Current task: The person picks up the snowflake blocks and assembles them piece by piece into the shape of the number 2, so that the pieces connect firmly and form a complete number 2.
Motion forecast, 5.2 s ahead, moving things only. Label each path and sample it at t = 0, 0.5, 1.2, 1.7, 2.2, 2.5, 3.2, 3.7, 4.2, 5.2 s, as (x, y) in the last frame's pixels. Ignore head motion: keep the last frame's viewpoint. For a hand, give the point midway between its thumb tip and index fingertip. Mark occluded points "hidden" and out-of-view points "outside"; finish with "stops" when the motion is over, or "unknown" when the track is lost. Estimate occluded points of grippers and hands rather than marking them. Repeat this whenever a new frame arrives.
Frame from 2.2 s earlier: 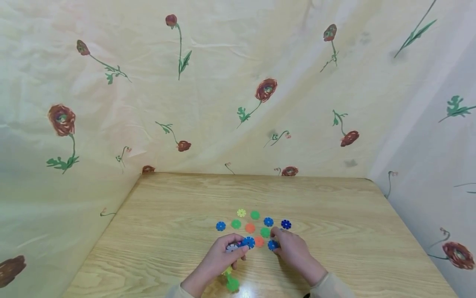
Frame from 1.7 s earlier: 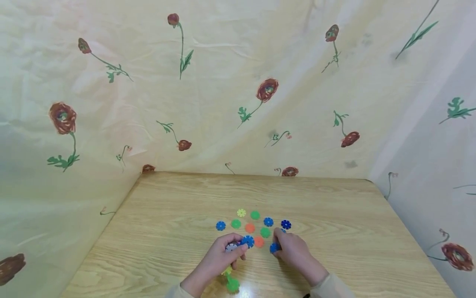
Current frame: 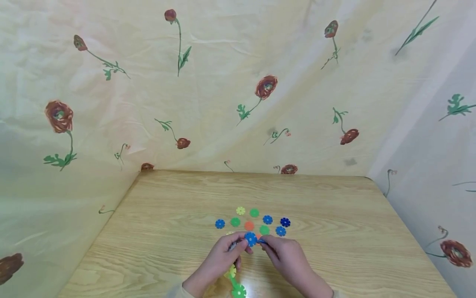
blue snowflake block: (261, 241) (260, 242) (258, 245) (258, 244) (258, 245) (257, 246) (253, 242) (247, 240) stops
right hand: (267, 245) (268, 246) (267, 250) (266, 249) (265, 250) (264, 249) (266, 244) (285, 235) (289, 232) (280, 241)

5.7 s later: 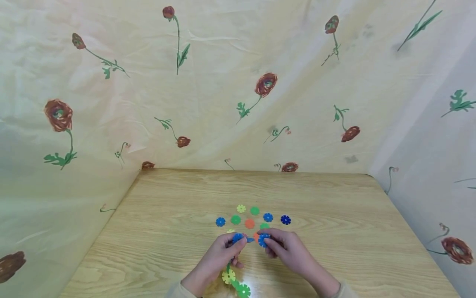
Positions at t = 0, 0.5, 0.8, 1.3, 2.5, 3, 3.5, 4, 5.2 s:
blue snowflake block: (264, 240) (260, 245) (259, 246) (258, 249) (258, 242) (249, 238) (249, 239) stops
left hand: (255, 241) (256, 246) (253, 250) (254, 256) (251, 240) (248, 242) (245, 244) (247, 247) (251, 246)
right hand: (268, 238) (264, 240) (263, 242) (261, 247) (268, 233) (270, 235) (265, 240) (268, 245) (270, 245)

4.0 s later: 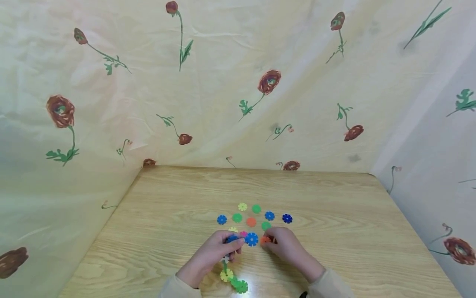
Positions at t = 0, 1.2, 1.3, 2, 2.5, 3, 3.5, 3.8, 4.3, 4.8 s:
blue snowflake block: (252, 239) (252, 241) (252, 242) (251, 244) (253, 245) (249, 243) (241, 238) stops
orange snowflake block: (265, 240) (265, 240) (265, 240) (263, 242) (262, 243) (257, 241) (252, 241) stops
green snowflake block: (266, 225) (266, 225) (266, 225) (266, 225) (266, 225) (266, 225) (267, 226) (267, 226) (269, 231) (272, 235)
left hand: (249, 245) (253, 244) (253, 244) (251, 247) (253, 248) (259, 243) stops
right hand: (270, 243) (271, 243) (272, 244) (271, 246) (273, 246) (267, 244) (269, 234) (271, 229) (277, 233) (279, 237)

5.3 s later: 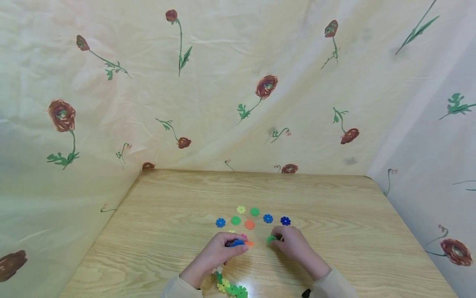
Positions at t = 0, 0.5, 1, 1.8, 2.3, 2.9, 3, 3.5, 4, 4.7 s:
blue snowflake block: (238, 243) (239, 242) (241, 244) (239, 245) (232, 241) (231, 242) (231, 242) stops
orange snowflake block: (249, 243) (250, 244) (251, 246) (250, 247) (243, 242) (241, 243) (241, 243) (239, 243) stops
green snowflake block: (271, 239) (265, 243) (261, 244) (257, 245) (250, 238) (249, 240) (248, 241) (247, 240) stops
pink snowflake block: (243, 237) (243, 237) (243, 237) (243, 237) hidden hidden hidden hidden (255, 245) (262, 238)
right hand: (278, 242) (271, 246) (266, 247) (260, 244) (260, 240) (251, 240) (252, 241) (252, 245) (259, 248) (266, 243)

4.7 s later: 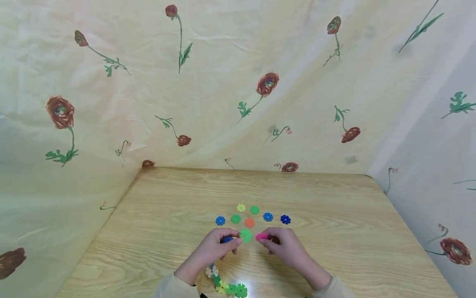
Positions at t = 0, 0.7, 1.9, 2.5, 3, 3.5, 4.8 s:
multicolored chain of snowflake blocks: (212, 271) (215, 273) (211, 275) (208, 278) stops
green snowflake block: (246, 236) (251, 241) (250, 245) (244, 243) (239, 241) stops
pink snowflake block: (262, 237) (262, 240) (258, 244) (253, 244) stops
dark navy snowflake block: (286, 219) (286, 219) (286, 219) (286, 219) (285, 220) (287, 223) (267, 241)
left hand: (250, 238) (256, 245) stops
right hand: (266, 241) (270, 241) (270, 245) (262, 243) (287, 221) (293, 224) (273, 241)

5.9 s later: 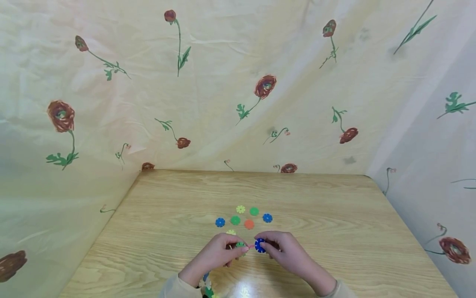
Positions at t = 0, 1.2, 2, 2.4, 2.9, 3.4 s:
dark navy snowflake block: (260, 245) (256, 250) (252, 245) (251, 247) (252, 250) (253, 252)
right hand: (265, 243) (259, 246) (274, 217) (274, 217) (275, 219) (275, 221)

